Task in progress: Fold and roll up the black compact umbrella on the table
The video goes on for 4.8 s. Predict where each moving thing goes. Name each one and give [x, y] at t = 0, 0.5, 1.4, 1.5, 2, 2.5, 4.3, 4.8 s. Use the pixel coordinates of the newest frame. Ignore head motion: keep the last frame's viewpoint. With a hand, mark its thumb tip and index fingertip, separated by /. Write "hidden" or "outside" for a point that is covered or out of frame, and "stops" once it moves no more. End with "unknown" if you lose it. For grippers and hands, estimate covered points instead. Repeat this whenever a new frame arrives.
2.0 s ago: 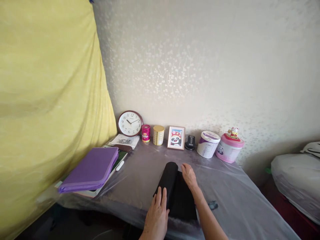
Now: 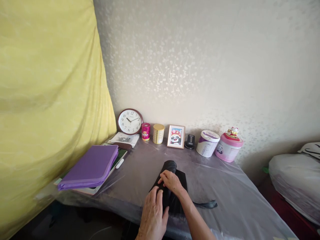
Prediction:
black compact umbrella: [167, 188] [167, 187] [166, 187] [166, 186] [167, 188] [167, 188] [171, 189] [172, 184]
left hand: [163, 207]/[163, 192] [165, 202]/[167, 192] [157, 206]/[161, 185] [157, 206]/[161, 185] [161, 203]/[161, 185] [162, 203]/[160, 185] [161, 198]/[162, 184] [163, 191]/[165, 187]
right hand: [162, 175]/[160, 180] [162, 177]/[159, 182] [166, 168]/[161, 169] [166, 165]/[162, 167] [183, 164]/[179, 165] [185, 177]/[183, 175] [190, 177]/[186, 179] unknown

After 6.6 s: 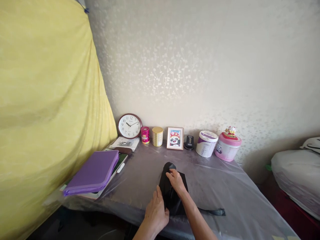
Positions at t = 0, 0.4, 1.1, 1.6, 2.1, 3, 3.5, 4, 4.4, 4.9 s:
left hand: [163, 210]/[158, 187] [164, 213]/[158, 187] [162, 208]/[160, 192] [158, 213]/[162, 192] [158, 213]/[162, 190] [158, 212]/[160, 189] [156, 218]/[158, 189] [154, 221]/[158, 191] [155, 217]/[155, 191] [158, 210]/[164, 190]
right hand: [168, 173]/[167, 171] [165, 173]/[165, 170] [161, 176]/[158, 177] [159, 184]/[154, 184] [162, 169]/[159, 171] [187, 180]/[186, 180] [178, 184]/[178, 181] unknown

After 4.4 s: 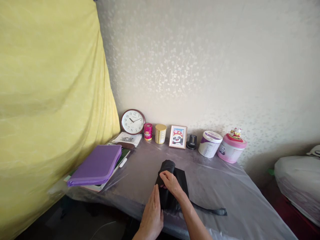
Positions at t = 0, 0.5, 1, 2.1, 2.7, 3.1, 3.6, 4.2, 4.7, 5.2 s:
left hand: [156, 213]/[157, 188] [160, 207]/[166, 187] [160, 208]/[163, 190] [161, 207]/[162, 187] [160, 207]/[162, 187] [160, 207]/[161, 188] [160, 207]/[158, 186] [160, 208]/[160, 184] [160, 207]/[159, 188] [159, 207]/[157, 188]
right hand: [161, 174]/[159, 177] [160, 175]/[157, 182] [160, 179]/[156, 180] [189, 176]/[187, 176] [179, 181]/[179, 180] [167, 174]/[168, 171] [162, 175]/[163, 171] [157, 177]/[157, 175] [157, 179]/[154, 178] [163, 172]/[158, 171]

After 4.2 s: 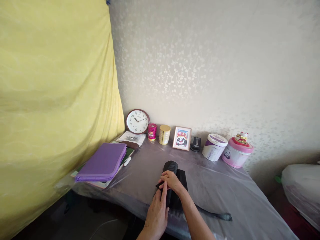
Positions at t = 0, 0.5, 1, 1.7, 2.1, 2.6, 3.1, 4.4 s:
right hand: [161, 177]/[161, 175] [161, 180]/[158, 178] [167, 173]/[162, 172] [187, 171]/[186, 169] [185, 179]/[183, 179] [174, 178]/[175, 174] [169, 177]/[170, 171] [163, 178]/[159, 177]

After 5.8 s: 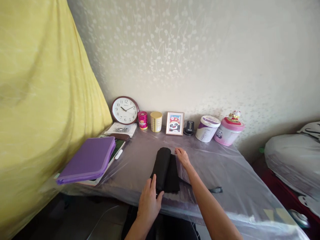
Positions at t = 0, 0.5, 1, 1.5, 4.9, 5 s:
left hand: [159, 191]/[155, 176] [159, 190]/[155, 175] [158, 191]/[155, 176] [158, 192]/[156, 176] [174, 209]/[166, 187] [171, 209]/[159, 187]
right hand: [176, 150]/[172, 150] [175, 159]/[172, 159] [165, 163]/[166, 157] [158, 159]/[168, 151] [174, 163]/[168, 161] [171, 164]/[170, 159]

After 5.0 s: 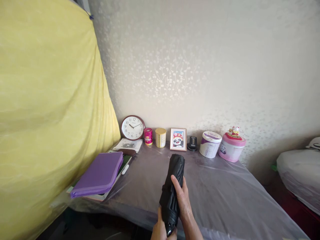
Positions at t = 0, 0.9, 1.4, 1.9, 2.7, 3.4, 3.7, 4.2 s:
black compact umbrella: [172, 189] [173, 192] [171, 192] [172, 193] [170, 191] [165, 190] stops
left hand: [176, 230]/[164, 205] [169, 233]/[159, 203] [178, 231]/[169, 209] [178, 234]/[171, 210] [173, 208]/[157, 190] [160, 210]/[161, 189] [160, 210]/[163, 191] [160, 211]/[161, 194]
right hand: [174, 177]/[173, 174] [172, 179]/[174, 177] [172, 179]/[172, 177] [175, 179]/[171, 179] [171, 180]/[170, 178] [167, 188]/[165, 185] [171, 189]/[170, 191] [164, 187]/[163, 189]

